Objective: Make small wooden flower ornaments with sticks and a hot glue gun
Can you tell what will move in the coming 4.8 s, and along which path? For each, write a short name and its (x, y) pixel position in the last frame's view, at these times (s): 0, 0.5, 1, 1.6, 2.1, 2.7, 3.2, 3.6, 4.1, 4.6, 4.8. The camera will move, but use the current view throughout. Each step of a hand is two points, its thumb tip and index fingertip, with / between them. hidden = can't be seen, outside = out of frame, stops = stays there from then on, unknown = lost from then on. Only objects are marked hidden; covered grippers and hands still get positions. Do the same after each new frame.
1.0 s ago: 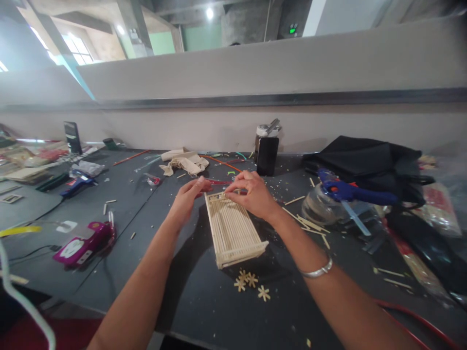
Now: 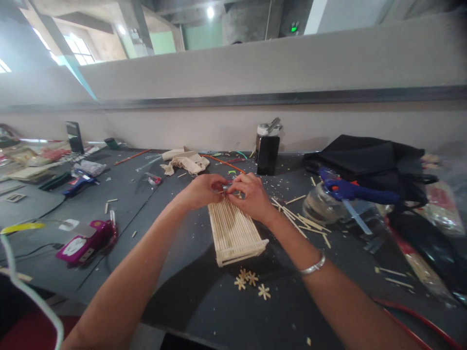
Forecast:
wooden stick rack: (234, 228) (233, 228) (234, 229) (233, 228) (234, 229) (237, 230) (246, 232) stops
left hand: (220, 199)/(229, 187) (218, 195)/(227, 189) (222, 196)/(231, 191) (226, 196)/(231, 188) (220, 178)/(227, 185) (219, 176)/(229, 187) (236, 182)/(240, 187) (231, 180)/(243, 191) unknown
right hand: (229, 195)/(227, 196) (233, 191)/(230, 188) (229, 199)/(223, 180) (230, 196)/(224, 179) (228, 195)/(225, 180) (234, 195)/(228, 182) (251, 199)/(249, 184) stops

